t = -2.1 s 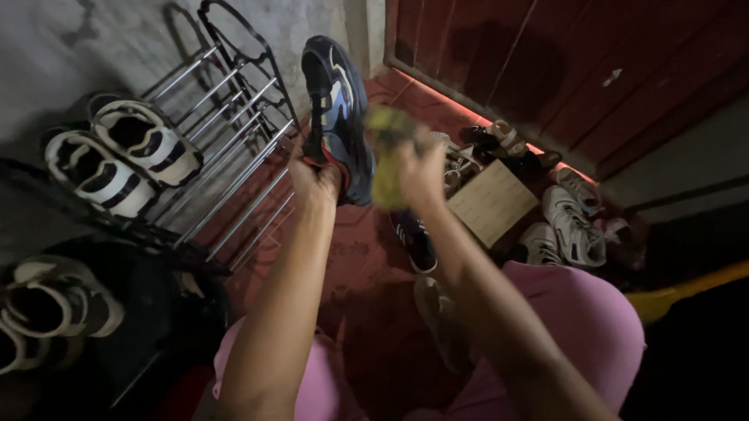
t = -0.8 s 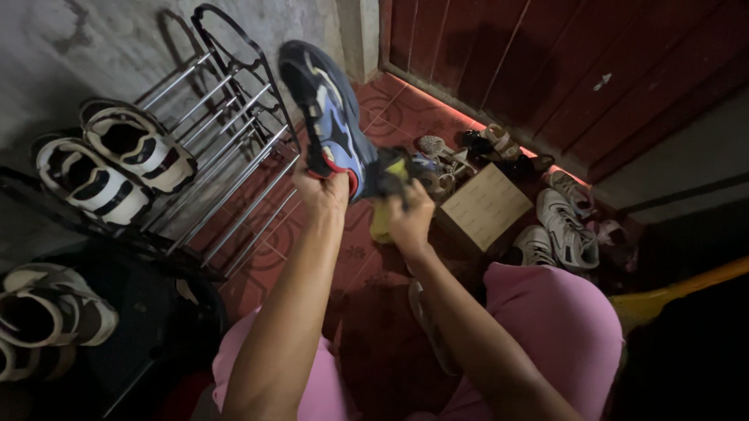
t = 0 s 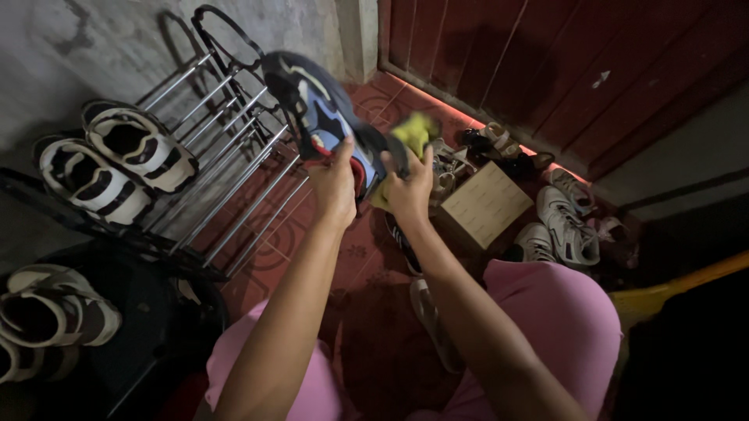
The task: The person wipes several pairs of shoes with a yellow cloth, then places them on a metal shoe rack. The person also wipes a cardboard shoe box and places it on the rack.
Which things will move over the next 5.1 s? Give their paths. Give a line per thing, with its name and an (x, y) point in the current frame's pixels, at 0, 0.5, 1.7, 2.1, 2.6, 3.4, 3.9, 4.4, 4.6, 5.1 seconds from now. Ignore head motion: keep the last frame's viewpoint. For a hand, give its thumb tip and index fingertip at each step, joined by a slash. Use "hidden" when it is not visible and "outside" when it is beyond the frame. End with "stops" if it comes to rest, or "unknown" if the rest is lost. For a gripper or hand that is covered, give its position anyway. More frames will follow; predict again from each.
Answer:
blue-gray sneaker with red lining: (325, 123) (314, 120) (373, 154) (333, 135) (327, 148) (339, 135) (382, 151) (309, 100) (257, 82) (198, 73)
yellow and gray cloth: (406, 146) (379, 135) (436, 110) (372, 181) (369, 131) (409, 161) (395, 203) (400, 226) (412, 181) (420, 168)
left hand: (348, 137)/(337, 130) (342, 139)/(341, 138) (337, 147)/(361, 140) (289, 136)/(308, 127) (302, 141)/(316, 130) (296, 135)/(312, 128) (373, 148)/(378, 145) (362, 159)/(334, 131) (317, 131)/(301, 114) (240, 94)/(233, 87)
right hand: (385, 153)/(395, 142) (365, 174)/(371, 159) (444, 94)/(441, 98) (365, 199)/(364, 182) (370, 162)/(370, 144) (417, 153)/(423, 153) (417, 178)/(402, 177) (411, 183)/(391, 193) (416, 145)/(413, 154) (395, 156)/(414, 155)

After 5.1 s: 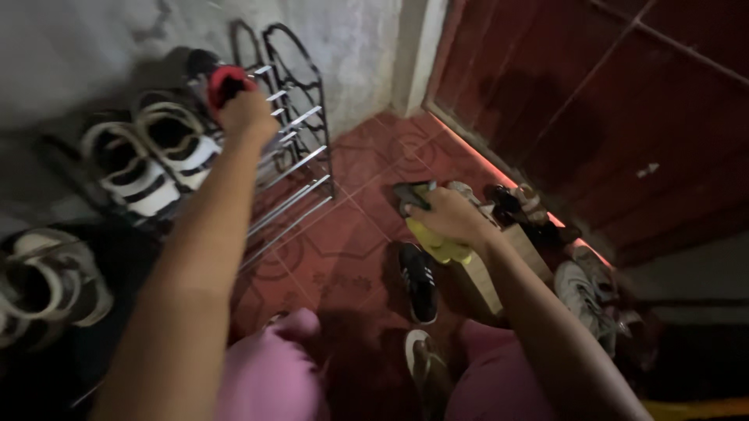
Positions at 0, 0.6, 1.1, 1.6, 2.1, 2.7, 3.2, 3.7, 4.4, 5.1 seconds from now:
blue-gray sneaker with red lining: (421, 248) (421, 248) (421, 248) (421, 248) (492, 193) (504, 182) (697, 126) (445, 298) (366, 181) (355, 184)
yellow and gray cloth: (431, 228) (448, 226) (458, 227) (531, 237) (549, 244) (556, 227) (517, 200) (412, 220) (405, 213) (399, 181)
left hand: (265, 119)/(261, 111) (267, 126)/(257, 115) (275, 122)/(251, 103) (447, 223)/(441, 221) (471, 217)/(466, 221) (458, 218)/(460, 224) (429, 179)/(465, 183) (368, 160)/(384, 170) (333, 137)/(348, 146) (352, 164)/(356, 156)
right hand: (406, 211)/(426, 212) (434, 216)/(449, 216) (442, 215)/(457, 211) (517, 226)/(521, 222) (542, 249)/(545, 243) (547, 226)/(559, 228) (522, 143)/(508, 170) (424, 176)/(422, 180) (380, 228)/(395, 225) (387, 208)/(390, 208)

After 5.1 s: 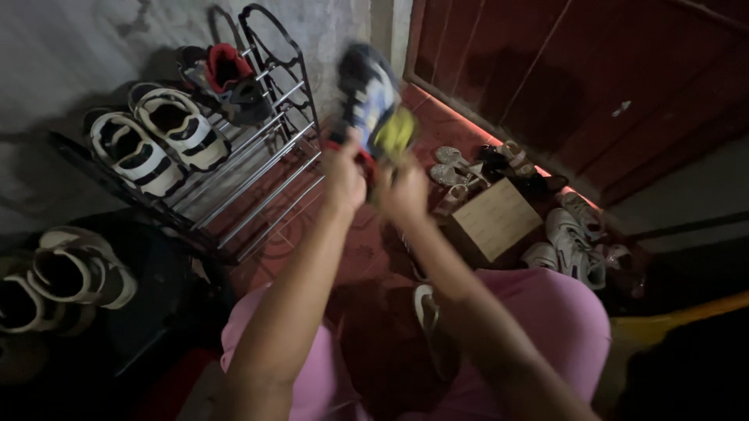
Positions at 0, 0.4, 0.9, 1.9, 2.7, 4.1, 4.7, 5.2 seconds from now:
blue-gray sneaker with red lining: (366, 103) (344, 96) (353, 99) (363, 128) (360, 116) (359, 148) (359, 155) (363, 160)
yellow and gray cloth: (393, 138) (395, 193) (370, 134) (396, 89) (373, 150) (386, 119) (398, 119) (394, 122)
left hand: (351, 127)/(353, 121) (289, 115)/(331, 99) (318, 128)/(349, 118) (339, 132)/(349, 127) (310, 137)/(351, 128) (389, 163)/(384, 168) (391, 185)/(389, 184) (393, 193)/(389, 191)
right hand: (385, 162)/(387, 163) (412, 178)/(409, 160) (358, 159)/(361, 139) (392, 69)/(402, 72) (360, 162)/(368, 144) (385, 151)/(390, 133) (396, 141)/(397, 124) (400, 147)/(401, 133)

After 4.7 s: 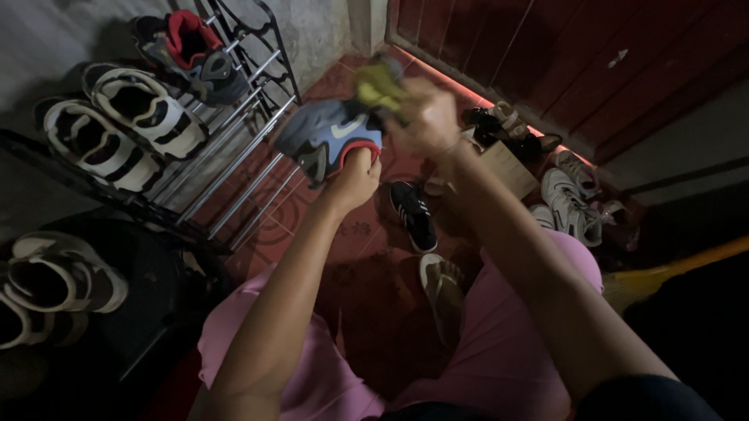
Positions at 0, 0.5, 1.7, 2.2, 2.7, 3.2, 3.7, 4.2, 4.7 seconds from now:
blue-gray sneaker with red lining: (334, 134) (337, 139) (363, 138) (345, 138) (327, 121) (304, 135) (333, 115) (330, 139) (313, 117)
yellow and gray cloth: (379, 89) (374, 93) (434, 103) (383, 116) (375, 125) (374, 144) (397, 139) (367, 109) (351, 165)
left hand: (378, 161)/(375, 161) (380, 170)/(376, 168) (401, 161)/(394, 164) (383, 176)/(385, 158) (361, 171)/(355, 170) (363, 132)/(354, 157) (360, 126)/(364, 125) (302, 124)/(317, 130) (280, 107)/(300, 122)
right hand: (378, 114)/(378, 95) (383, 120)/(383, 104) (425, 95)/(437, 105) (374, 133)/(394, 139) (362, 172)/(375, 140) (360, 164)/(367, 141) (379, 152)/(389, 142) (350, 137)/(352, 114) (353, 190)/(355, 187)

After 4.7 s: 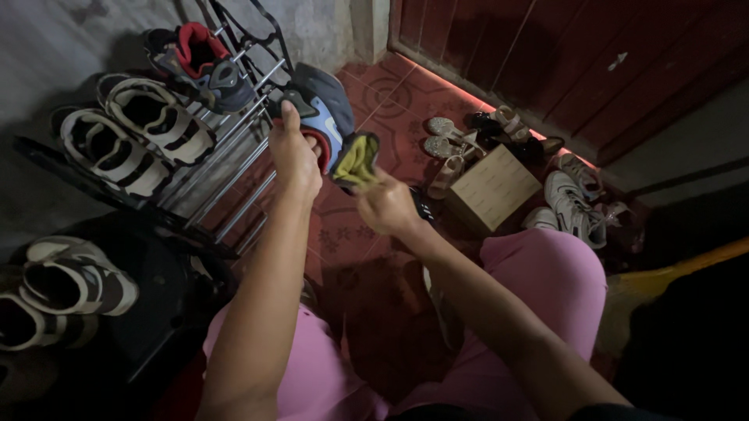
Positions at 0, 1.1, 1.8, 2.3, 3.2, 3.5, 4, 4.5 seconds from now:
blue-gray sneaker with red lining: (318, 115) (339, 165) (329, 142) (334, 155) (328, 148) (344, 159) (331, 167) (325, 161)
yellow and gray cloth: (356, 161) (358, 77) (391, 170) (361, 149) (374, 102) (394, 155) (382, 158) (372, 149)
left hand: (285, 105)/(305, 120) (317, 118)/(327, 132) (294, 116)/(311, 115) (322, 126)/(336, 148) (304, 119)/(320, 125) (323, 134)/(328, 149) (269, 122)/(292, 117) (277, 115)/(297, 139)
right hand: (358, 186)/(360, 184) (353, 110)/(354, 100) (392, 153)/(390, 137) (339, 108)/(355, 118) (366, 140)/(369, 126) (377, 113)/(389, 116) (379, 175)/(376, 159) (370, 164)/(367, 146)

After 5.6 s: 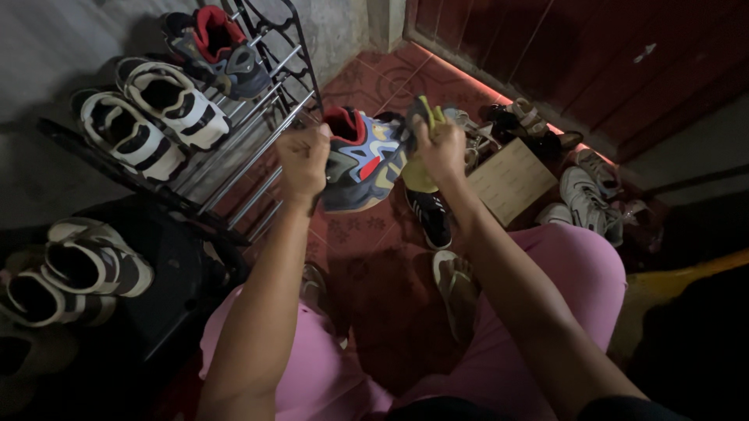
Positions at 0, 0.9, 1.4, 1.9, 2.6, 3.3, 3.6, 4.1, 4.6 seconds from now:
blue-gray sneaker with red lining: (363, 158) (387, 145) (387, 136) (344, 116) (337, 123) (334, 121) (318, 126) (312, 122) (304, 116)
yellow and gray cloth: (421, 140) (432, 154) (421, 161) (405, 83) (385, 124) (424, 68) (372, 125) (384, 231) hidden
left hand: (326, 130)/(325, 154) (359, 159)/(343, 172) (333, 108)/(363, 123) (352, 120)/(352, 134) (374, 134)/(370, 134) (373, 146)/(361, 150) (348, 137)/(345, 141) (278, 126)/(290, 120) (290, 123)/(298, 117)
right hand: (415, 120)/(427, 141) (425, 91)/(409, 103) (426, 125)/(420, 119) (380, 103)/(388, 83) (376, 104)/(388, 108) (407, 53)/(416, 59) (365, 133)/(367, 131) (367, 225)/(372, 197) (337, 183)/(331, 151)

